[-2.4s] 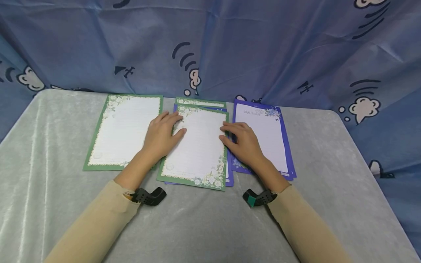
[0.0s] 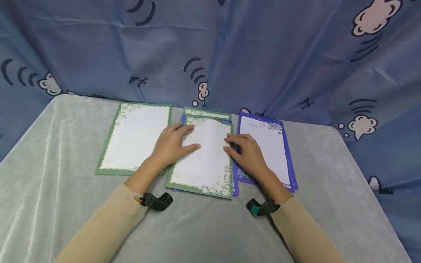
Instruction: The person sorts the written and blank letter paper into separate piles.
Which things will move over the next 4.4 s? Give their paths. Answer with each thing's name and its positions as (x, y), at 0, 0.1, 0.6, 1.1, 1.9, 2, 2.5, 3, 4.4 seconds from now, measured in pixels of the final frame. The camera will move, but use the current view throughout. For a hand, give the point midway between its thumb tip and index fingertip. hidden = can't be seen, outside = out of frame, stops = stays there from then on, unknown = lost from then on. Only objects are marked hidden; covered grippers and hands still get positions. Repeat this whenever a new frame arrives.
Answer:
green-bordered floral letter paper: (202, 155) (202, 155) (203, 156) (205, 159) (206, 156) (206, 152) (206, 146) (174, 124) (129, 138)
left hand: (203, 136) (205, 138) (206, 140) (210, 142) (204, 137) (203, 135) (198, 123) (157, 109) (121, 125)
right hand: (231, 144) (230, 146) (228, 148) (224, 149) (225, 149) (228, 146) (241, 132) (217, 107) (161, 129)

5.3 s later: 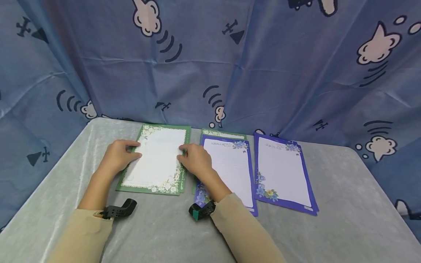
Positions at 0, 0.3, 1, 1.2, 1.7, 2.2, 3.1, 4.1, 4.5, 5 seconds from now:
left hand: (148, 150) (148, 149) (200, 157) (211, 159) (217, 161) (218, 162) (222, 164) stops
right hand: (185, 151) (187, 147) (243, 159) (253, 163) (252, 168) (250, 168) (246, 170) stops

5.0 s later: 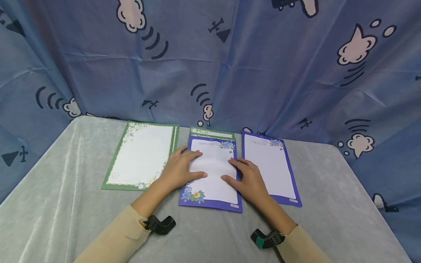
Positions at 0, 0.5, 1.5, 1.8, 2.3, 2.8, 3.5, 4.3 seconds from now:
right hand: (232, 168) (235, 166) (238, 162) (239, 162) (238, 163) stops

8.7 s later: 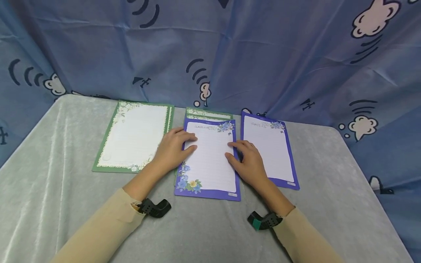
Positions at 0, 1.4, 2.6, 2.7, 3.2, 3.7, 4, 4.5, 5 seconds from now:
purple-bordered floral letter paper: (209, 158) (210, 156) (232, 136) (240, 135) (277, 138) (272, 147) (270, 148) stops

